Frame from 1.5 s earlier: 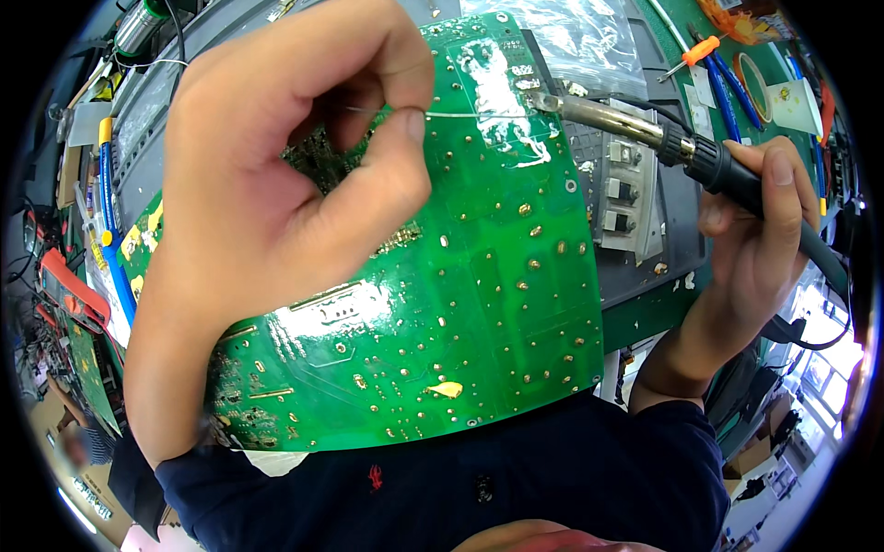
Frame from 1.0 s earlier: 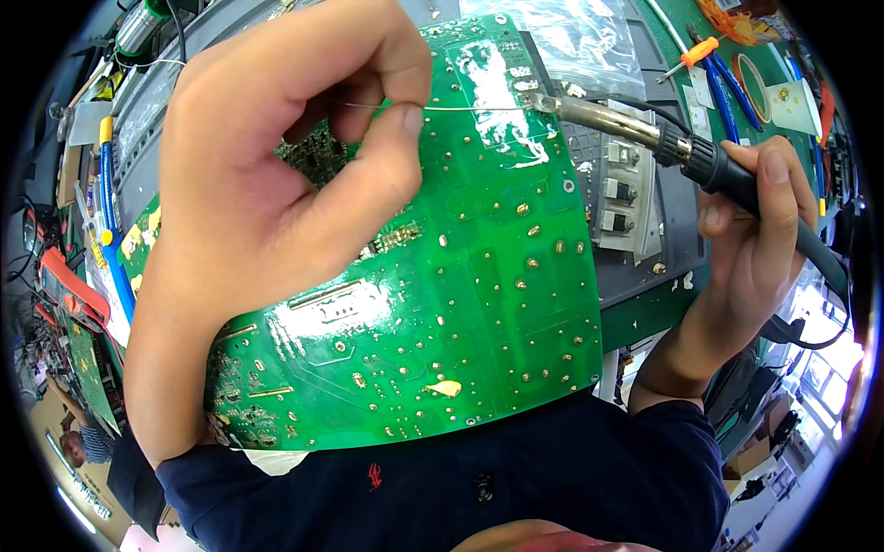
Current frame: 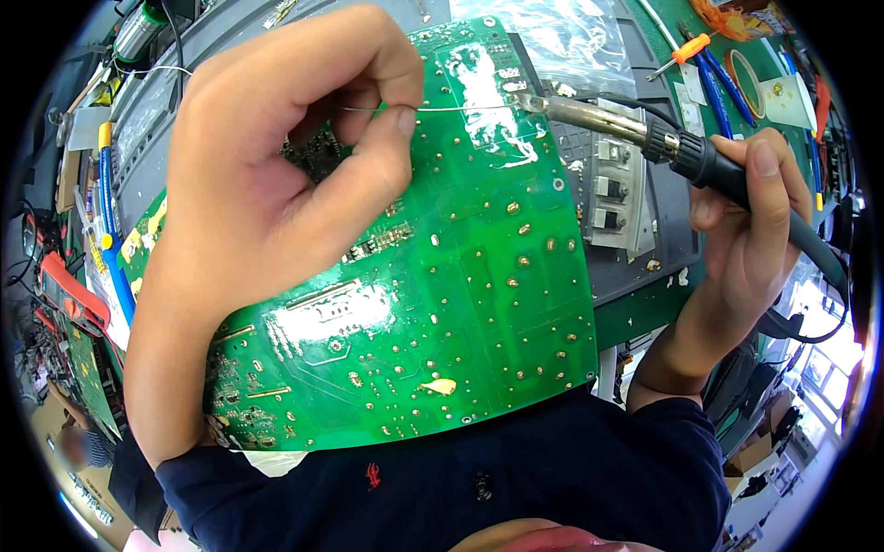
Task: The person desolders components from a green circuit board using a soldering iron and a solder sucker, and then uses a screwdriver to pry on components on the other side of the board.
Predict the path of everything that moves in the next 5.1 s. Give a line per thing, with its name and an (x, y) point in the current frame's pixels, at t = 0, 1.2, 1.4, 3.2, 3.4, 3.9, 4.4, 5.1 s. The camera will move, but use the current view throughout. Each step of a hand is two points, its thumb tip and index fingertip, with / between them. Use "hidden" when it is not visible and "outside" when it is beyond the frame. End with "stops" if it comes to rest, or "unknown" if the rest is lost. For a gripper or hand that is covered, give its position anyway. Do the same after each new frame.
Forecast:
large green circuit board: (401, 276) (361, 266) (358, 266) (331, 276) stops
black-handled soldering iron: (688, 155) (682, 141) (688, 141) (695, 143) (694, 144) (695, 143) (692, 145) (678, 116)
thin silver solder wire: (425, 110) (211, 68) (214, 65) hidden (428, 65) (434, 67) (165, 82) (177, 70)
left hand: (394, 119)/(409, 106) (410, 64)/(412, 31) (408, 57)/(406, 35) unknown
right hand: (766, 154)/(709, 142) (753, 129)/(703, 128) (757, 126)/(706, 124) (769, 140)/(716, 119) (771, 141)/(716, 120) (772, 139)/(717, 119) (766, 139)/(714, 127) (742, 110)/(705, 114)

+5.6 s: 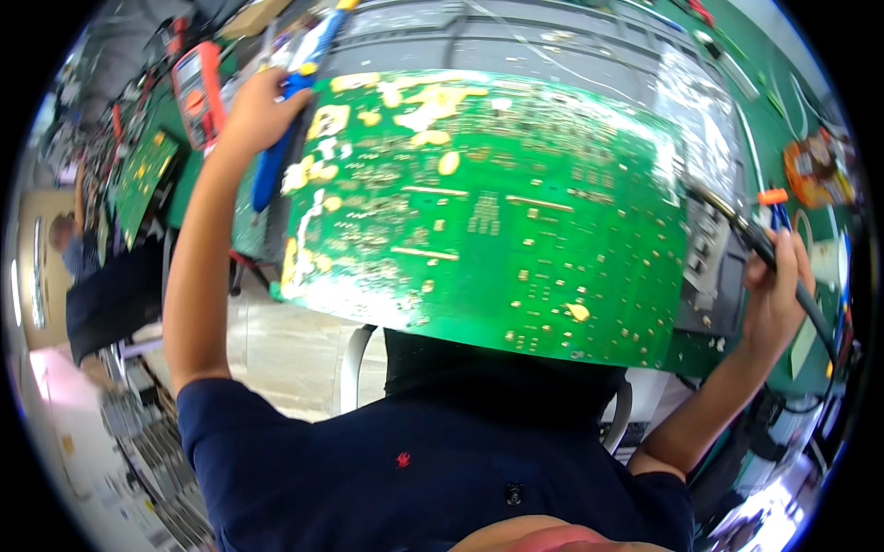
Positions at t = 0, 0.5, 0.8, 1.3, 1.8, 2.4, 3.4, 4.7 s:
black-handled soldering iron: (753, 235) (745, 230) (744, 227) (743, 232) (742, 234) (742, 236) (740, 235) (737, 251)
blue solder sucker with yellow plunger: (293, 99) (226, 23) (591, 2) (797, 196) (732, 129) (666, 83) (641, 62) (600, 104)
left hand: (303, 93)/(290, 79) (189, 3)/outside unknown
right hand: (786, 234)/(765, 228) (783, 232)/(759, 231) (780, 231)/(757, 230) (782, 239)/(757, 228) (786, 245)/(764, 227) (786, 251)/(764, 230) (778, 241)/(756, 229) (771, 249)/(745, 249)

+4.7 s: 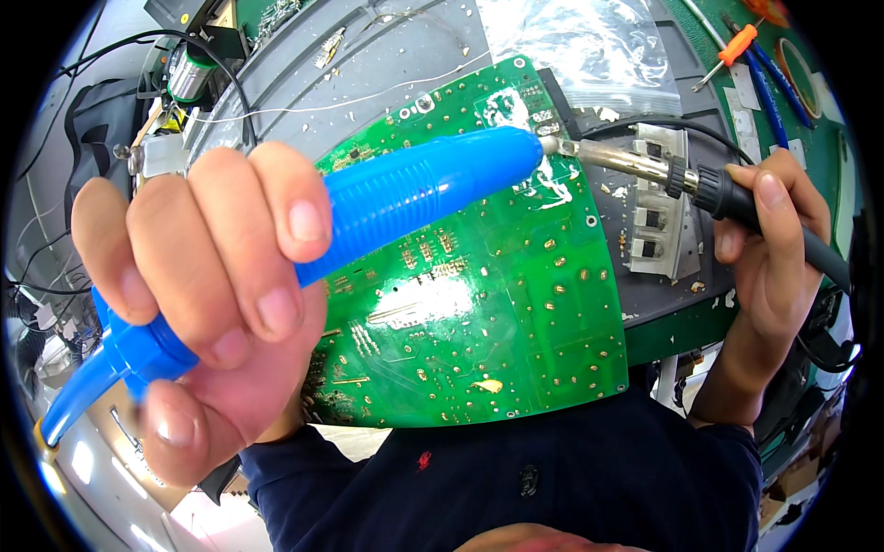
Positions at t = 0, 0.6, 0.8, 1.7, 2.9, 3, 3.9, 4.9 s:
black-handled soldering iron: (711, 190) (718, 190) (720, 192) (717, 185) (763, 169) (767, 169) (734, 198) (807, 114)
blue solder sucker with yellow plunger: (325, 228) (330, 243) (330, 240) (351, 256) (139, 217) (143, 209) (135, 246) (43, 288)
left hand: (203, 450)/(135, 310) (186, 446)/(129, 360) (176, 434)/(134, 367) (205, 441)/(123, 349) (91, 375)/(125, 110) (94, 359)/(131, 106) (134, 169)/(185, 57) unknown
right hand: (767, 174)/(724, 174) (778, 177)/(725, 162) (778, 178)/(727, 160) (772, 170)/(726, 167) (830, 186)/(770, 146) (835, 191)/(776, 147) (824, 199)/(750, 176) unknown

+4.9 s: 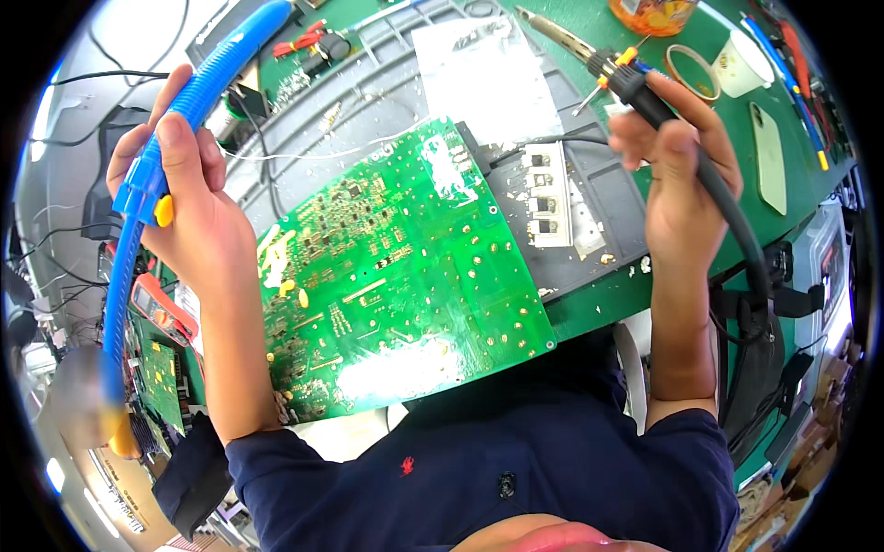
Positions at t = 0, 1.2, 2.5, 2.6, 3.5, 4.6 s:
large green circuit board: (380, 283) (380, 283) (380, 283) (380, 283) (380, 283) (405, 293)
black-handled soldering iron: (626, 83) (285, 461) outside outside outside hidden
blue solder sucker with yellow plunger: (149, 179) (349, 320) (211, 302) (214, 302) (211, 287) (208, 298)
orange-handled screwdriver: (623, 59) (623, 59) (623, 59) (623, 59) hidden (612, 76)
left hand: (166, 118)/(161, 120) (387, 342)/(362, 333) (224, 319)/(194, 306) (227, 318)/(196, 304) (223, 320)/(195, 298) (414, 158)/(395, 136)
right hand: (681, 123)/(650, 81) outside/(373, 421) outside outside outside (615, 84)/(600, 74)

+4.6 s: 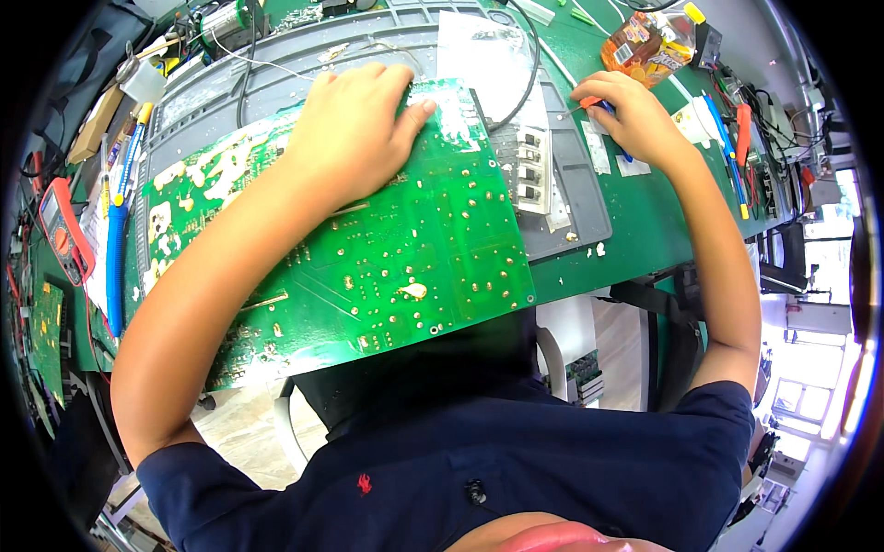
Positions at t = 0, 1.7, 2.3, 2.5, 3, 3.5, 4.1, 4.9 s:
large green circuit board: (352, 248) (345, 218) (321, 217) (311, 227) (261, 203) (302, 231) (365, 344) (349, 336)
orange-handled screwdriver: (588, 102) (540, 247) (548, 249) (555, 264) (602, 196) (586, 221) (673, 319) (662, 428)
left hand: (422, 101)/(404, 80) (479, 33)/(429, 15) (268, 81)/(225, 112) (227, 98)/(194, 136) unknown
right hand: (593, 106)/(584, 95) (485, 224)/(479, 198) (491, 228)/(477, 200) (493, 241)/(479, 203) (515, 174)/(514, 104) (536, 219)/(538, 187) (669, 306)/(675, 285) (664, 394)/(693, 344)

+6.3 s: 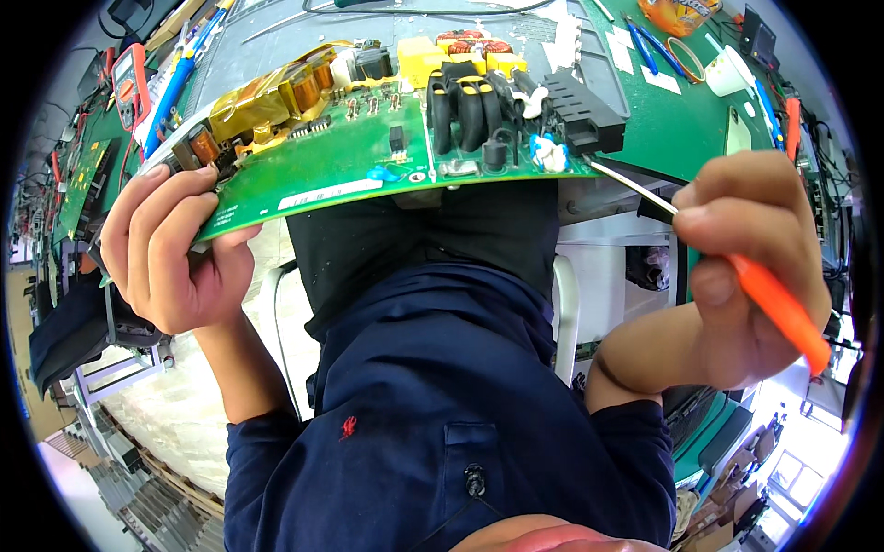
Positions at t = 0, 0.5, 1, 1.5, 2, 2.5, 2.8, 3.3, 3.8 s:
orange-handled screwdriver: (767, 297) (777, 184) (764, 251) (751, 308) (720, 363) (750, 318) (764, 308) (725, 339) (714, 359)
left hand: (251, 192)/(200, 191) (253, 195)/(205, 192) (269, 189)/(208, 189) (240, 179)/(201, 185) (252, 183)/(207, 190) (250, 183)/(206, 188) (231, 185)/(205, 186) (266, 190)/(211, 193) (248, 196)/(211, 197)
right hand: (695, 287)/(694, 208) (715, 229)/(697, 153) (668, 216)/(719, 165) (741, 383)/(682, 212) (660, 340)/(661, 251) (706, 323)/(678, 207) (738, 309)/(684, 182) (684, 337)/(671, 214) (632, 368)/(666, 238)

